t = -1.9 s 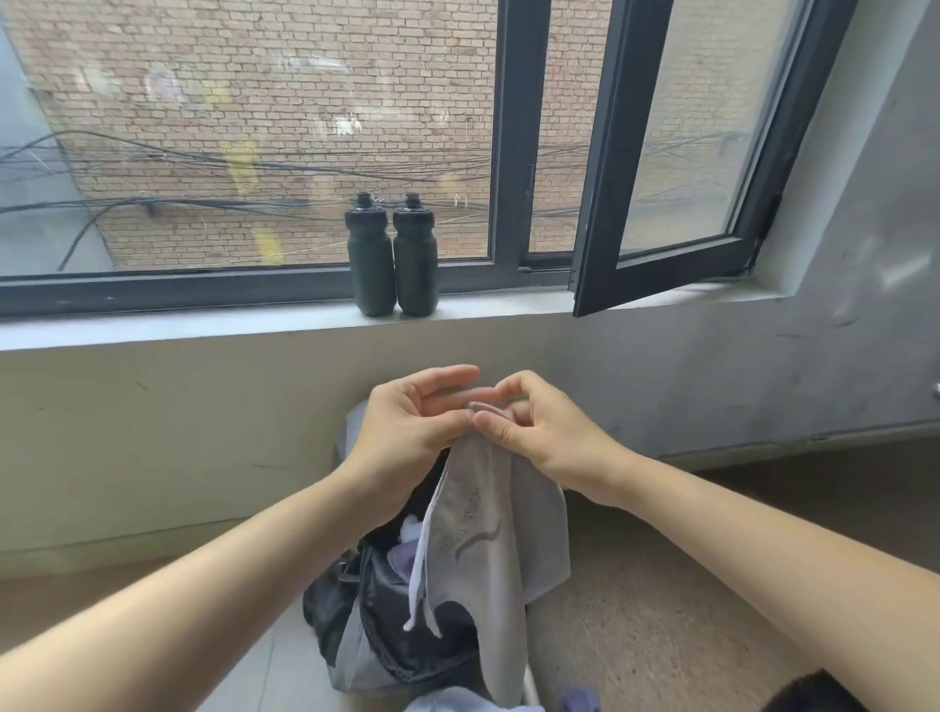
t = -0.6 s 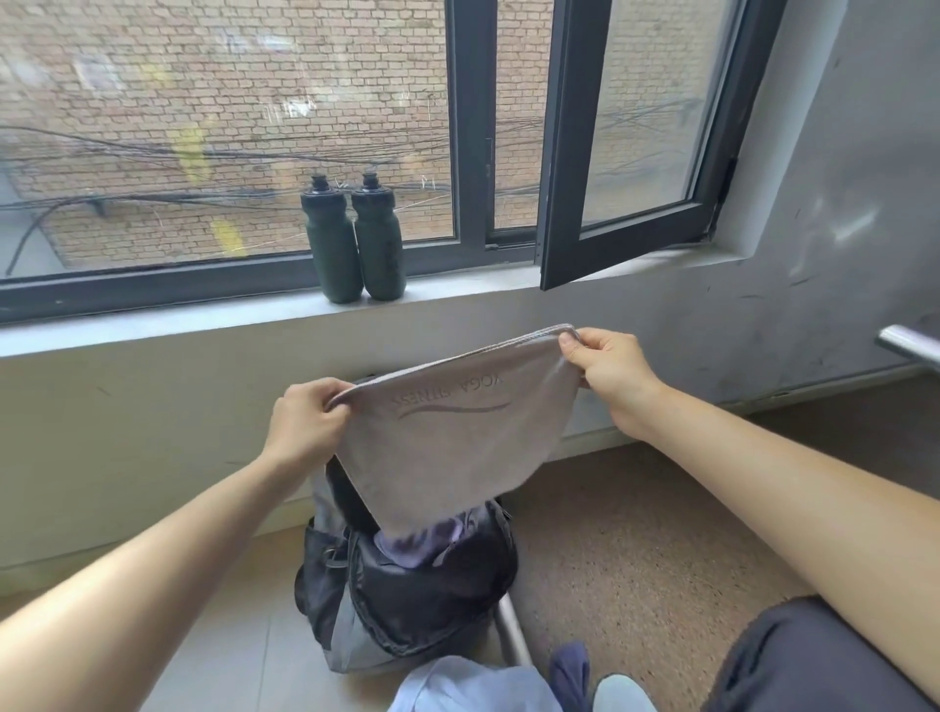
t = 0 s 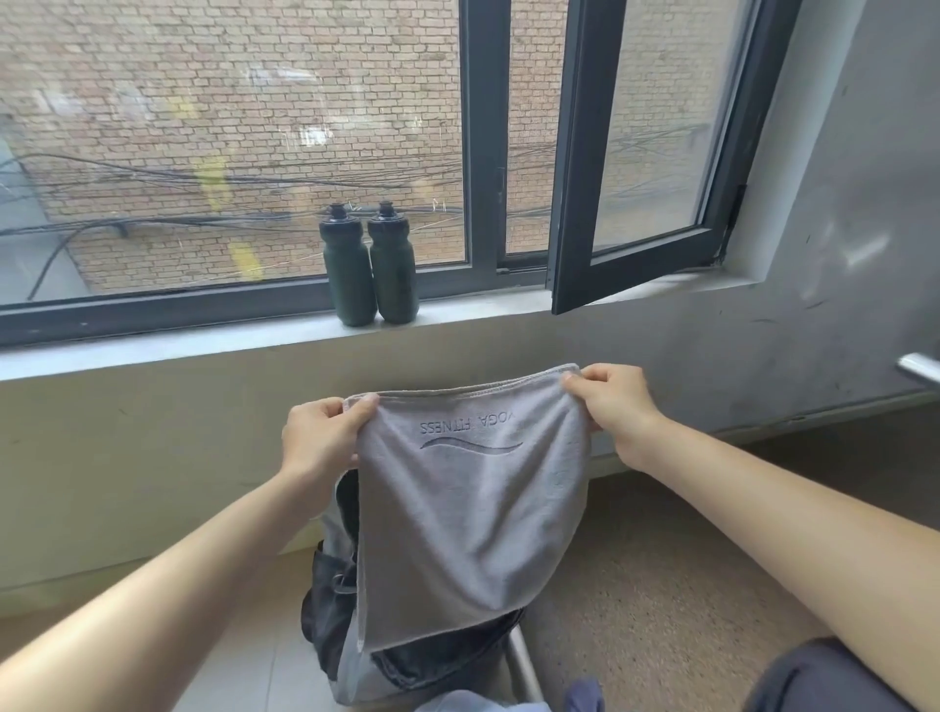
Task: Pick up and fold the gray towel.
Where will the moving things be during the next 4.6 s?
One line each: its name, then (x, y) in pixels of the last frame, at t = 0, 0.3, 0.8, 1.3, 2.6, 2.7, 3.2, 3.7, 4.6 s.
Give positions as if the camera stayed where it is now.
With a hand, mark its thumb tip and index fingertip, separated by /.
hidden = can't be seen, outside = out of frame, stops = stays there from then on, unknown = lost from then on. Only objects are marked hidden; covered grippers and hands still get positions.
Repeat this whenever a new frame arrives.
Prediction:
gray towel: (467, 502) (473, 483) (474, 526) (489, 514) (527, 424) (522, 418) (551, 423) (526, 418) (526, 415)
left hand: (378, 393)/(366, 434) (449, 405)/(442, 425) (470, 410)/(475, 423) (487, 448)/(483, 424) (542, 528)/(527, 519) (529, 517)/(522, 515) (475, 489)/(466, 498) (511, 531)/(479, 507) (505, 503)/(474, 517)
right hand: (560, 376)/(568, 397) (501, 395)/(509, 407) (486, 428)/(481, 418) (500, 412)/(491, 418) (550, 346)/(541, 345) (554, 341)/(545, 340) (586, 331)/(582, 331) (598, 336)/(587, 328) (593, 326)/(583, 318)

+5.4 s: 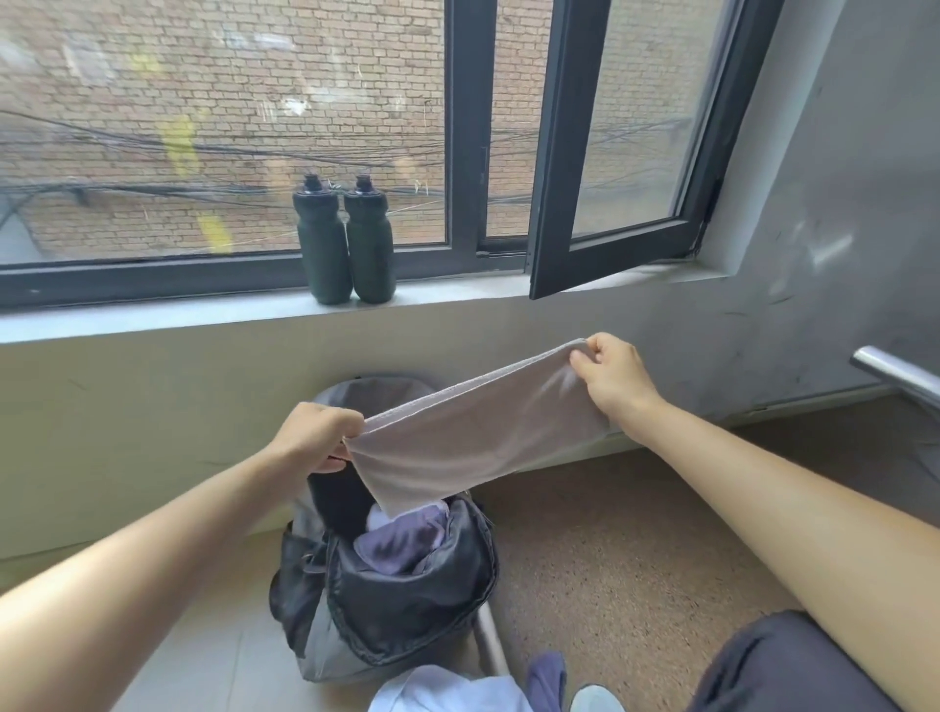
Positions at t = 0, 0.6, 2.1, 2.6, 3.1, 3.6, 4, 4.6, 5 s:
gray towel: (473, 430) (456, 424) (472, 466) (472, 455) (454, 423) (475, 438) (488, 422) (469, 371) (464, 388)
left hand: (361, 431)/(356, 435) (328, 387)/(353, 394) (441, 390)/(449, 413) (403, 371)/(417, 385) (455, 426)/(442, 415) (445, 473)/(467, 398) (439, 443)/(488, 387) (446, 398)/(435, 355) (436, 379)/(415, 367)
right hand: (576, 351)/(578, 366) (553, 351)/(560, 367) (440, 383)/(451, 400) (455, 401)/(461, 390) (486, 375)/(487, 365) (484, 394)/(503, 404) (516, 366)/(497, 391) (508, 354)/(501, 351) (500, 365)/(487, 363)

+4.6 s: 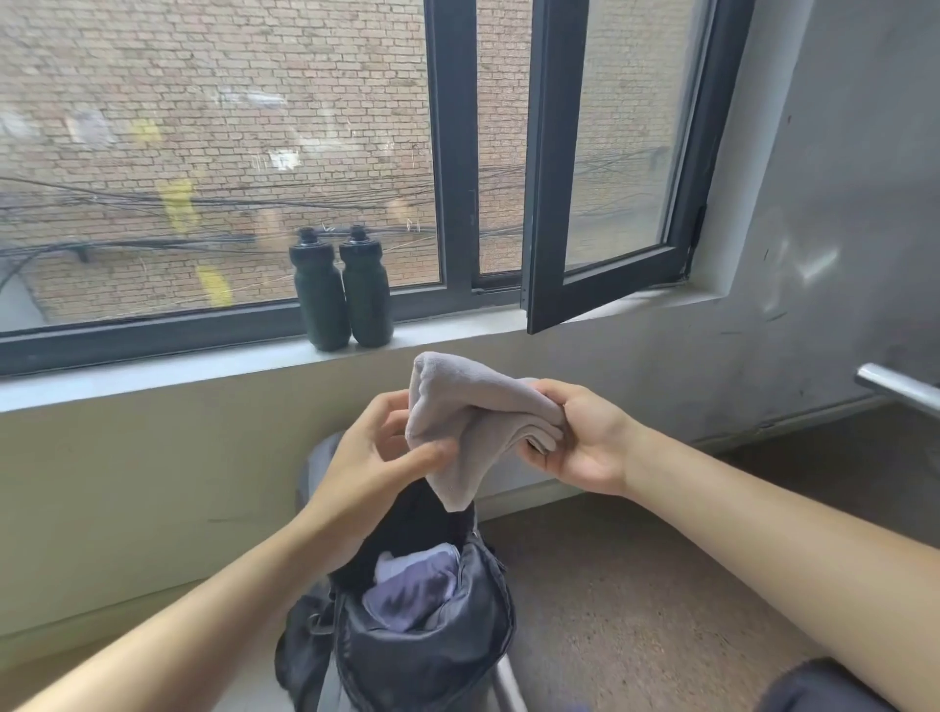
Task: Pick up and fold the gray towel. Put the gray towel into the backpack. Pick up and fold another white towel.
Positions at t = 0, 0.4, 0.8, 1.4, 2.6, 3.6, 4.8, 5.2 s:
gray towel: (473, 418) (467, 437) (465, 476) (417, 481) (434, 523) (403, 550) stops
white towel: outside outside outside outside outside outside (420, 537) (408, 473)
left hand: (451, 450)/(437, 404) (440, 428)/(418, 418) (426, 430)/(450, 470) (424, 483)/(444, 421) (415, 563)/(441, 548) outside (391, 405)/(411, 423) (355, 380)/(378, 395)
right hand: (511, 397)/(505, 396) (504, 408)/(490, 408) (507, 440)/(479, 413) (461, 444)/(455, 431) (474, 586)/(472, 547) outside (496, 471)/(508, 521) (473, 462)/(472, 480)

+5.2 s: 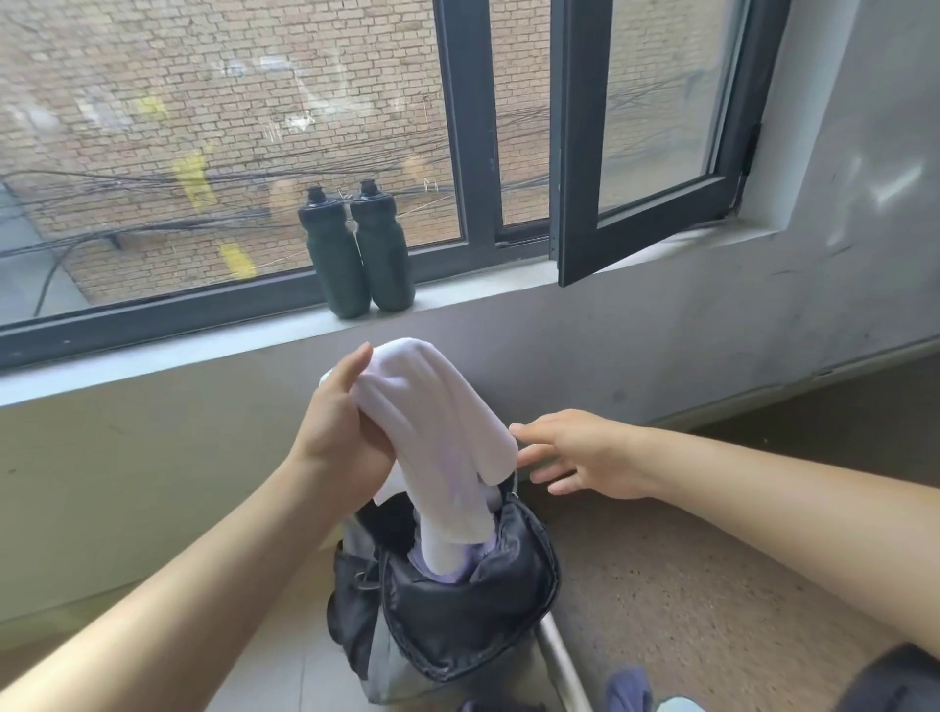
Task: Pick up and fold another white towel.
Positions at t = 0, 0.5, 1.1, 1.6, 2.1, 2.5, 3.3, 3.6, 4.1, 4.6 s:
white towel: (438, 443) (433, 454) (462, 442) (458, 443) (471, 467) (503, 462) (492, 504) (503, 492) (505, 488) (504, 475)
left hand: (375, 346)/(402, 361) (350, 344)/(395, 359) (324, 376)/(328, 381) (311, 375)/(315, 380) (329, 398)/(308, 393) (400, 386)/(397, 394) (463, 392)/(482, 403) (428, 450)/(427, 399) (444, 440)/(441, 440) (448, 445)/(465, 434)
right hand: (507, 427)/(507, 445) (509, 396)/(494, 380) (572, 350)/(561, 331) (559, 330)/(560, 313) (575, 347)/(580, 327) (553, 340)/(545, 320) (479, 403)/(473, 378) (507, 378)/(501, 349) (534, 373)/(526, 348) (541, 374)/(523, 362)

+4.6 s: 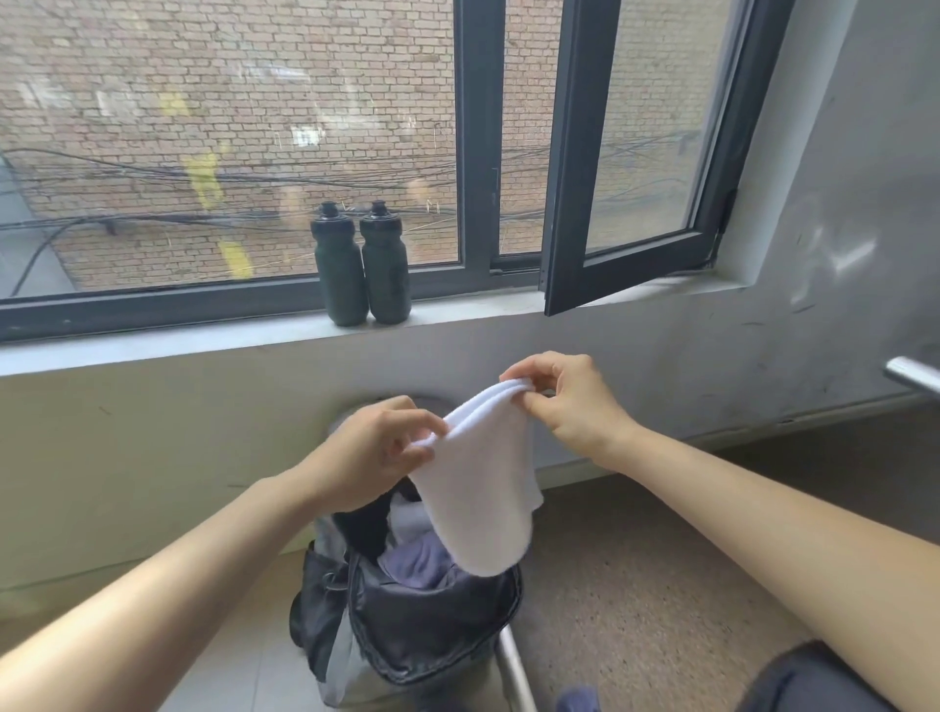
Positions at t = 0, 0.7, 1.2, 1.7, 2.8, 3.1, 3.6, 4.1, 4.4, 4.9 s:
white towel: (479, 477) (443, 501) (437, 468) (431, 465) (469, 426) (467, 420) (459, 408) (463, 427) (451, 472) (432, 471)
left hand: (430, 448)/(446, 440) (430, 450)/(413, 431) (436, 395)/(437, 383) (376, 346)/(401, 364) (442, 394)/(438, 377) (441, 423)/(430, 370) (421, 416)/(417, 368) (394, 434)/(416, 407) (430, 419)/(460, 462) (450, 471)/(443, 445)
right hand: (520, 391)/(505, 379) (520, 404)/(510, 403) (505, 347)/(471, 371) (470, 429)/(453, 436) (522, 344)/(499, 376) (496, 417)/(490, 374) (501, 404)/(507, 358) (511, 414)/(502, 402) (532, 436)/(489, 447) (476, 437)/(472, 426)

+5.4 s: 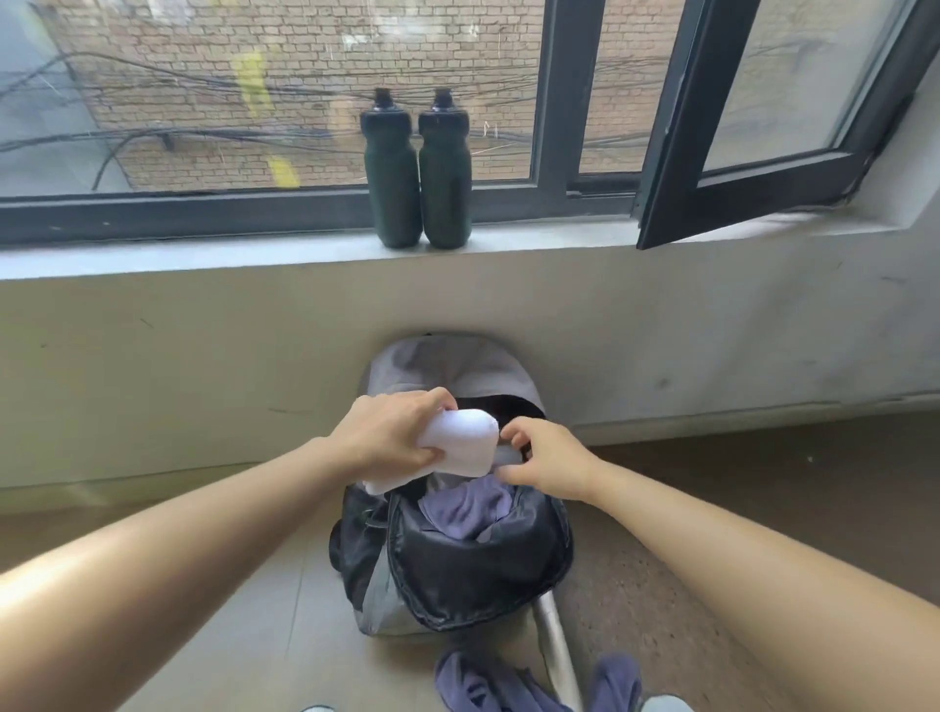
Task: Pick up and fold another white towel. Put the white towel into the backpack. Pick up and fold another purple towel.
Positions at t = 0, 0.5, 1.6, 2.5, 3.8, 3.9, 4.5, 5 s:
white towel: (448, 443) (482, 455) (460, 436) (447, 490) (447, 490) (447, 490) hidden hidden
purple towel: (521, 690) (521, 690) (521, 690) outside (527, 521) (535, 481) (457, 430) (434, 412)
left hand: (436, 445)/(451, 410) (461, 489)/(487, 442) (453, 471)/(449, 429) (489, 685)/(455, 645) (547, 386)/(553, 396) (527, 326)/(530, 341) (427, 257)/(450, 280) (395, 252)/(435, 278)
right hand: (494, 473)/(500, 442) (512, 521)/(533, 482) (514, 520)/(528, 488) outside (566, 373)/(573, 382) (575, 372)/(588, 400) (517, 384)/(519, 396) (485, 415)/(483, 421)

